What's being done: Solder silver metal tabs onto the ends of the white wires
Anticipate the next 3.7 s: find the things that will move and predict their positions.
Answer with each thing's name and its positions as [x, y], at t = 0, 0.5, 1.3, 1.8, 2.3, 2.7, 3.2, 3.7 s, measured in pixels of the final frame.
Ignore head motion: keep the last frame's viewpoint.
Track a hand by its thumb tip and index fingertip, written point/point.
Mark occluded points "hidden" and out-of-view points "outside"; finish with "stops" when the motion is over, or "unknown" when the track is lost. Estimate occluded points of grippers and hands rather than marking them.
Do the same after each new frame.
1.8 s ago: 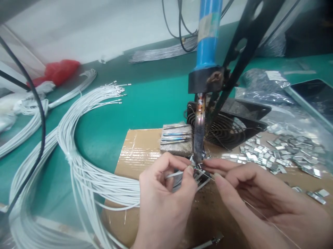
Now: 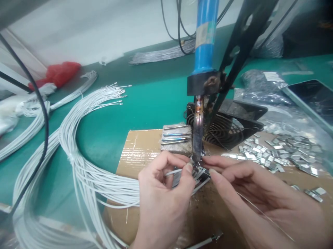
thin solder wire: [250, 203] [249, 203] [248, 205] [247, 204] [246, 206] [245, 206] [246, 209] [243, 208]
right hand: [210, 176]/[220, 190] [210, 174]/[217, 187] [208, 176]/[215, 188] [209, 178]/[216, 188] [208, 179]/[214, 187] [209, 178]/[213, 184] [209, 178]/[213, 189] [210, 180]/[211, 187]

